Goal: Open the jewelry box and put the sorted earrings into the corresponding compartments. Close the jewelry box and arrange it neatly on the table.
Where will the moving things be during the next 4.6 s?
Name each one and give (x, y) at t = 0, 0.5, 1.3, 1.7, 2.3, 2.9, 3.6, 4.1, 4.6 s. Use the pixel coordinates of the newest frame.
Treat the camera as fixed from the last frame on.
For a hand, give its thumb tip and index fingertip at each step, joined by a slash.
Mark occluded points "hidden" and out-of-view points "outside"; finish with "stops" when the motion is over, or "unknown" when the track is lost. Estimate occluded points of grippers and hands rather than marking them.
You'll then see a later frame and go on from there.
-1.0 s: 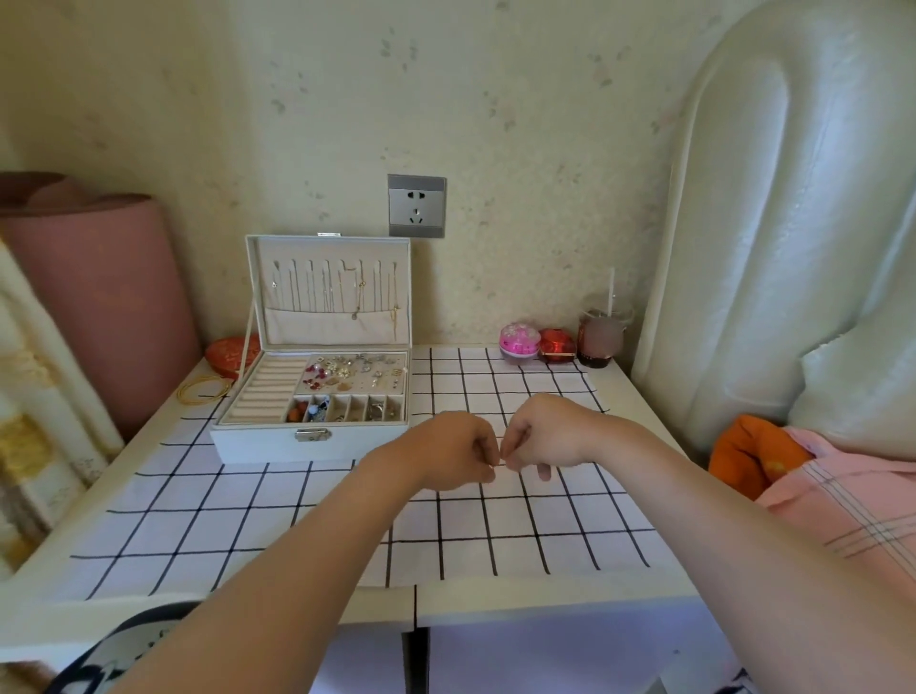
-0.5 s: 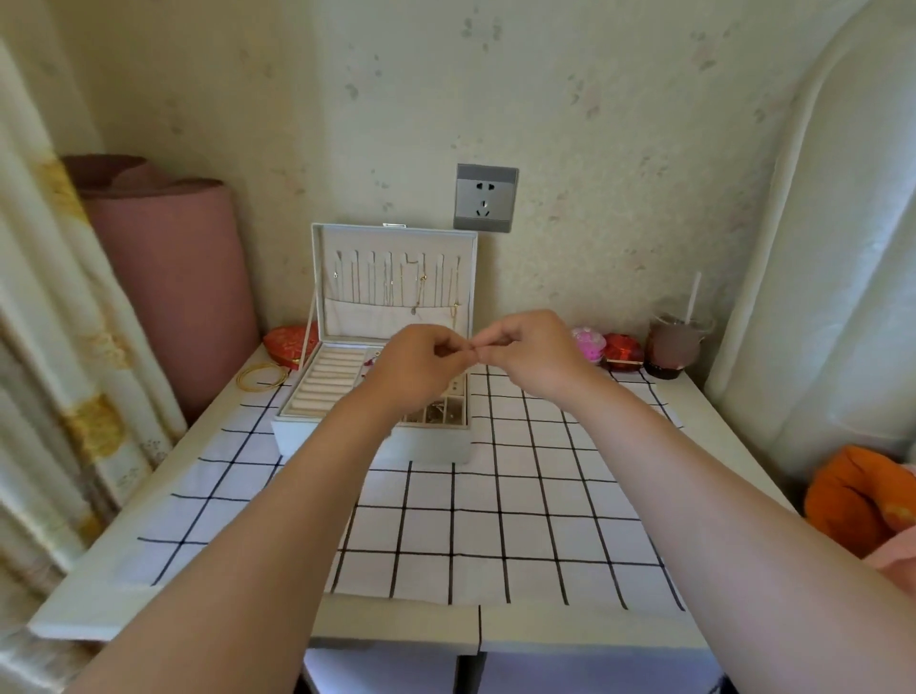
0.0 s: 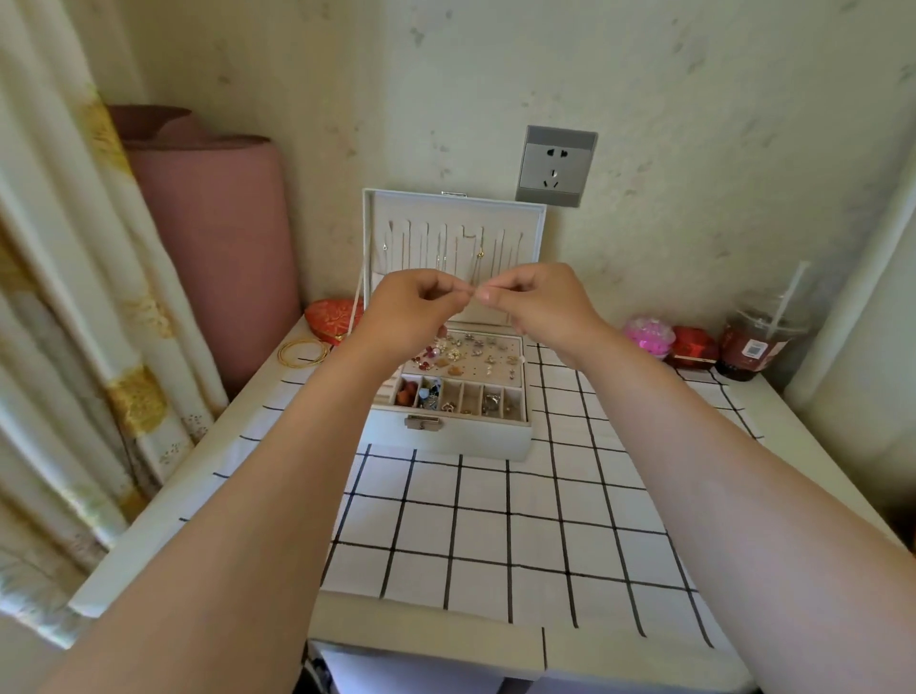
small earring: (474, 293) (463, 352) (464, 354) (469, 289) (468, 359) hidden hidden hidden hidden
white jewelry box with hinged lid: (452, 326) (452, 326) (452, 326) (452, 326) (452, 326) (452, 326) (440, 324) (429, 350) (426, 375)
left hand: (464, 294)/(470, 290) (443, 306)/(443, 307) (454, 308)/(454, 312) (468, 282)/(466, 296) (457, 364)/(460, 347) (455, 363)/(455, 345) (380, 229)/(348, 213) (338, 275)/(332, 273) (343, 401)/(343, 356)
right hand: (481, 294)/(481, 292) (470, 353)/(467, 359) (469, 355)/(471, 365) (464, 308)/(465, 290) (477, 362)/(478, 372) (479, 338)/(472, 340) (538, 234)/(565, 210) (531, 313)/(522, 287) (509, 417)/(496, 352)

